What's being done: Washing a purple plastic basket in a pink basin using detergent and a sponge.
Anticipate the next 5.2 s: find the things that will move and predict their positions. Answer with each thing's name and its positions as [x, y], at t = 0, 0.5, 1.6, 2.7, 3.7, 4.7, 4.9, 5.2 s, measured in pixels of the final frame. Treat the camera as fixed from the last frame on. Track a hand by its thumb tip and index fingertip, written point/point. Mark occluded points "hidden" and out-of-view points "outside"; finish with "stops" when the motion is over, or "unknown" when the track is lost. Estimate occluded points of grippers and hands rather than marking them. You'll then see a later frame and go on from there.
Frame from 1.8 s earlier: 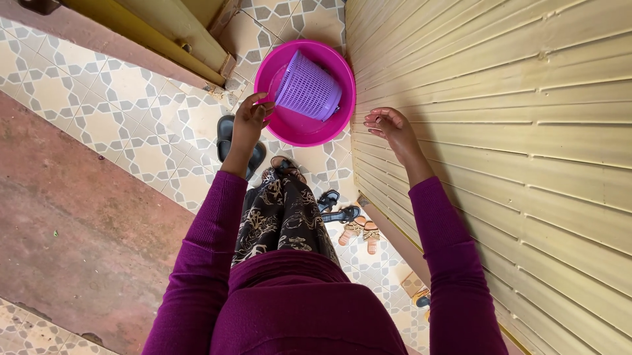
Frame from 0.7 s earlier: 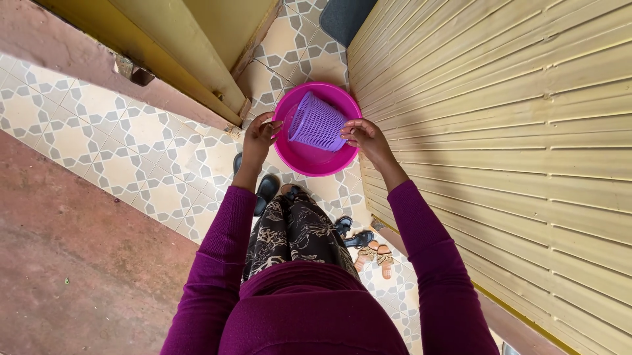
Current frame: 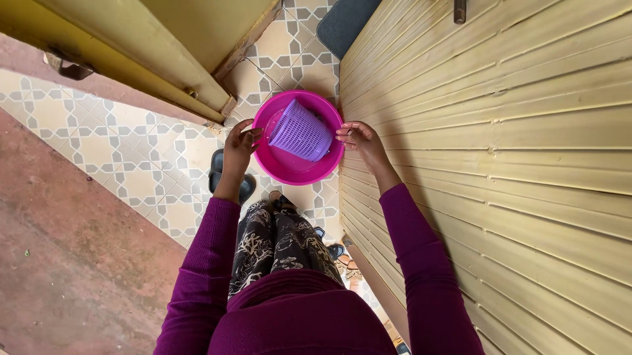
purple plastic basket: [300, 131] [300, 131] [300, 131] [300, 131] [300, 131] [302, 114] [301, 107] [298, 104]
left hand: [250, 132]/[253, 121] [237, 131]/[239, 119] [242, 130]/[245, 119] [263, 116]/[266, 107] [269, 131]/[271, 125] [276, 142]/[277, 139] [272, 134]/[273, 131] [268, 127]/[269, 120]
right hand: [350, 129]/[343, 127] [340, 125]/[334, 122] [342, 126]/[336, 122] [349, 120]/[343, 114] [348, 110]/[342, 111] [353, 119]/[351, 119] [345, 123]/[344, 119] [320, 114]/[319, 105]

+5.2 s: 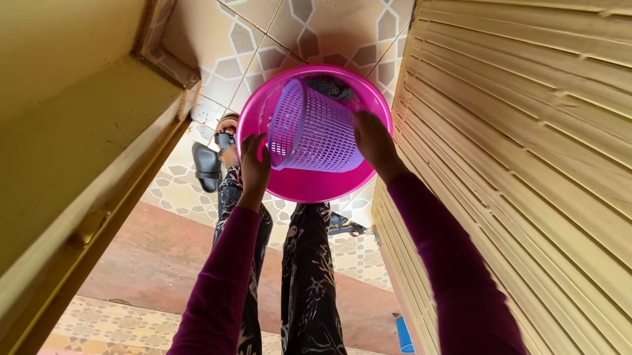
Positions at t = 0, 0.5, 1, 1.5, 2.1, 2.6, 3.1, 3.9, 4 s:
purple plastic basket: [314, 128] [304, 114] [304, 114] [304, 114] [320, 115] [322, 113] [332, 108] [329, 117] [329, 117]
pink plastic basin: [315, 133] [305, 134] [320, 96] [324, 86] [330, 89] stops
green scrubbing cloth: [330, 88] [330, 88] [330, 88] [330, 88] [330, 88] [358, 80] [318, 133] [352, 128] [357, 124]
left hand: [264, 147]/[263, 134] [249, 130]/[235, 119] [258, 141]/[251, 138] [246, 82]/[245, 81] [299, 158]/[299, 157] [301, 166]/[297, 153] [299, 156]/[300, 154] [298, 166]/[298, 162] [296, 167]/[296, 164]
right hand: [355, 126]/[352, 108] [355, 89]/[359, 80] [370, 44]/[375, 36] [398, 76]/[406, 67] [352, 92]/[355, 80] [363, 93]/[360, 83] [312, 140]/[329, 120] [356, 105]/[360, 93] [370, 98]/[373, 90]

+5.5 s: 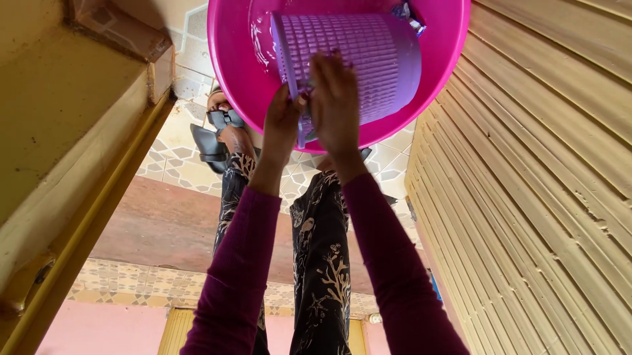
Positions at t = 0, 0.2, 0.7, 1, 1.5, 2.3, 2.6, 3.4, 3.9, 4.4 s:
purple plastic basket: [346, 71] [344, 78] [337, 67] [333, 74] [329, 76] [330, 70] [333, 69] [321, 61] [320, 64] [316, 73]
green scrubbing cloth: hidden [364, 92] [364, 78] [333, 108] [348, 93] [371, 105] [361, 109] [330, 120] [334, 100] [411, 69]
left hand: [304, 97]/[308, 85] [313, 128]/[318, 119] [317, 141]/[315, 125] [308, 133]/[315, 132] [309, 137]/[313, 134] [299, 125]/[301, 118] [296, 123]/[299, 117] [312, 127]/[304, 114] [302, 132]/[297, 122] [308, 129]/[302, 120]
right hand: [318, 85]/[313, 59] [371, 49]/[379, 30] [348, 94]/[352, 70] [324, 120]/[322, 109] [340, 101]/[339, 95] [370, 99]/[371, 92] [371, 91]/[384, 75] [314, 136]/[328, 123] [325, 106]/[333, 88] [431, 55]/[424, 50]

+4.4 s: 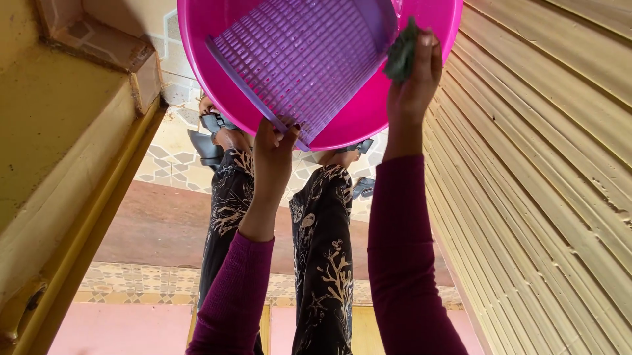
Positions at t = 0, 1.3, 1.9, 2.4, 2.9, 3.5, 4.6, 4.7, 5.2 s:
purple plastic basket: [304, 64] [306, 59] [328, 67] [356, 119] [383, 160] [387, 338] hidden hidden hidden
green scrubbing cloth: [401, 52] [396, 19] [405, 138] [418, 231] [448, 341] outside hidden hidden hidden
left hand: [297, 126]/[290, 117] [298, 132]/[289, 115] [261, 114]/[266, 98] [277, 167]/[286, 142] [338, 217]/[340, 186] outside/[339, 342] outside outside unknown
right hand: [426, 33]/[419, 27] [383, 18]/outside [407, 137]/[421, 123] [420, 225]/[433, 207] [449, 341]/[461, 316] outside unknown

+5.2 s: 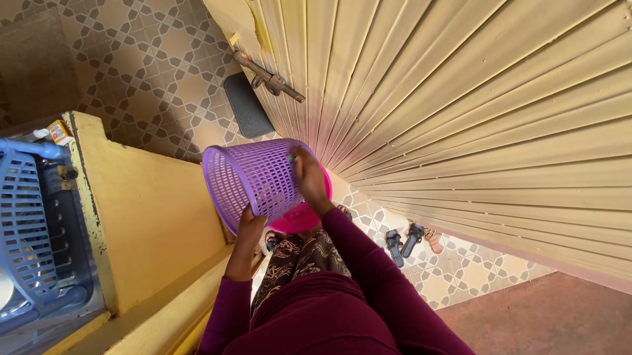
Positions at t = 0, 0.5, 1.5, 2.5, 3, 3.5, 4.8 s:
purple plastic basket: [259, 182] [263, 183] [264, 182] [257, 195] [253, 189] [253, 193] [241, 197]
green scrubbing cloth: [293, 160] [283, 161] hidden [271, 173] [264, 184] [258, 210] [277, 159]
left hand: [264, 217]/[268, 198] [265, 216]/[271, 195] [258, 207]/[262, 199] [261, 230]/[261, 200] [259, 231]/[257, 200] [261, 227]/[258, 197] [268, 235]/[269, 208]
right hand: [294, 160]/[288, 149] [281, 161]/[273, 151] [234, 210]/[228, 197] [264, 174]/[263, 164] [271, 182]/[260, 168] [262, 207]/[251, 189] [279, 161]/[273, 152]

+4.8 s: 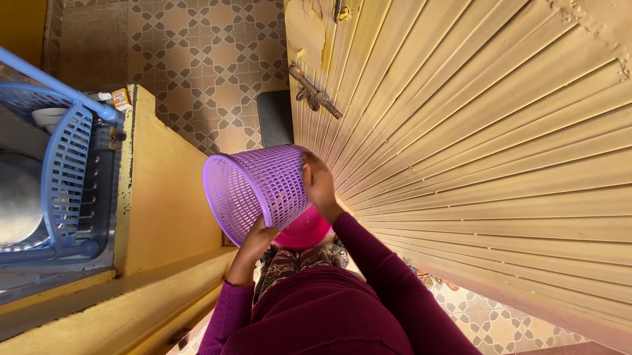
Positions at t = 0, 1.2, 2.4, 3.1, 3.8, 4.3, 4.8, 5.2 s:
purple plastic basket: [260, 191] [265, 201] [269, 192] [273, 193] [272, 193] [270, 194] [267, 193] [259, 194]
green scrubbing cloth: [304, 161] [324, 182] [314, 156] [323, 162] [330, 167] [289, 201] [305, 173] [292, 170]
left hand: [276, 232]/[282, 208] [249, 200]/[254, 192] [268, 213]/[269, 198] [281, 226]/[281, 209] [295, 240]/[296, 230] [265, 203]/[267, 191] [265, 209]/[269, 197] [248, 206]/[254, 198]
right hand: [306, 162]/[301, 155] [317, 176]/[315, 164] [309, 154]/[303, 143] [293, 176]/[292, 174] [321, 154]/[317, 148] [292, 189]/[291, 168] [307, 158]/[302, 152] [298, 167]/[292, 161]

